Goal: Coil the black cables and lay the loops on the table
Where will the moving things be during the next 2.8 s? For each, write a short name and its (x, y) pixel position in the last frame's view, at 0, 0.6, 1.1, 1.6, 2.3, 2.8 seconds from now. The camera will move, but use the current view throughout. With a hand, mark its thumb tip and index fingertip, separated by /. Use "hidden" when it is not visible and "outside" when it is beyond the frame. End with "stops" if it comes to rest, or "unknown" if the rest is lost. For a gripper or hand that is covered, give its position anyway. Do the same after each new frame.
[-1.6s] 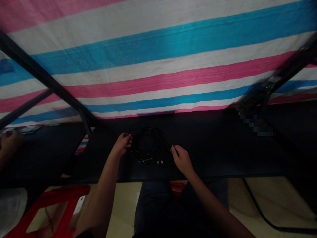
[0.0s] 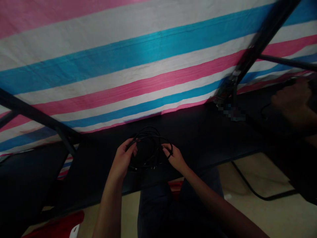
black cable with metal plugs: (150, 149) (156, 153) (146, 157) (147, 152) (126, 137) (151, 144)
left hand: (138, 143)/(138, 141) (153, 159)/(149, 152) (118, 143)/(122, 162) (126, 153)/(126, 160) (109, 150)/(117, 162) (150, 152)/(152, 167)
right hand: (163, 150)/(160, 146) (162, 157)/(158, 145) (168, 152)/(170, 158) (181, 140)/(169, 142) (173, 161)/(157, 155) (177, 143)/(173, 143)

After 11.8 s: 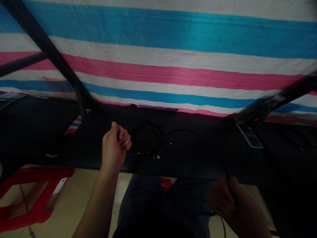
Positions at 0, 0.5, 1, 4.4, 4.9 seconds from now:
black cable with metal plugs: (178, 132) (174, 164) (160, 173) (125, 206) (130, 176)
left hand: (116, 120)/(120, 138) (84, 125)/(90, 134) (105, 110)/(109, 117) unknown
right hand: (227, 179)/(226, 204) (241, 208)/(253, 226) (203, 231)/outside (184, 207)/(197, 219) (207, 178)/(205, 188)

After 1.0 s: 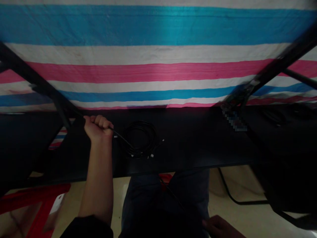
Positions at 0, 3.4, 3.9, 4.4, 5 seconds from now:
black cable with metal plugs: (154, 172) (125, 211) (124, 180) (122, 194) (156, 182)
right hand: (201, 217)/(213, 234) (183, 198)/(196, 206) (198, 168)/(198, 177) (181, 162)/(172, 164) (163, 177)/(158, 173)

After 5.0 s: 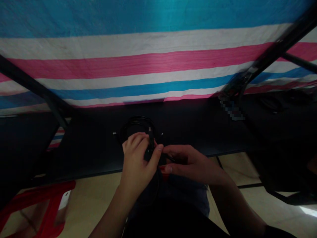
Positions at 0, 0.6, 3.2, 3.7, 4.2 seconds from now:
black cable with metal plugs: (156, 173) (158, 164) (80, 178) (78, 175) (92, 155)
left hand: (158, 144)/(156, 148) (152, 134)/(149, 130) unknown
right hand: (162, 169)/(158, 165) (167, 141)/(161, 142) (213, 186)/(220, 194) (208, 176)/(217, 185) (201, 188)/(210, 194)

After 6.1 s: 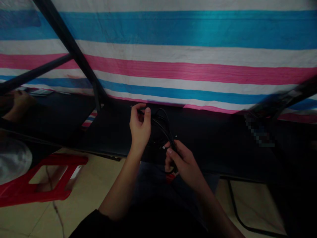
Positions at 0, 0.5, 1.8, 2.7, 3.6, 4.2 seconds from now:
black cable with metal plugs: (158, 136) (186, 141) (178, 120) (178, 119) (186, 124) (184, 128)
left hand: (149, 109)/(146, 107) (160, 140)/(164, 135) (157, 107)/(164, 111) (156, 108)/(157, 118) (170, 121)/(165, 122) (155, 118)/(164, 123)
right hand: (166, 148)/(164, 149) (194, 130)/(188, 132) (205, 104)/(194, 109) (205, 114)/(198, 124) (206, 105)/(201, 113) (203, 110)/(196, 122)

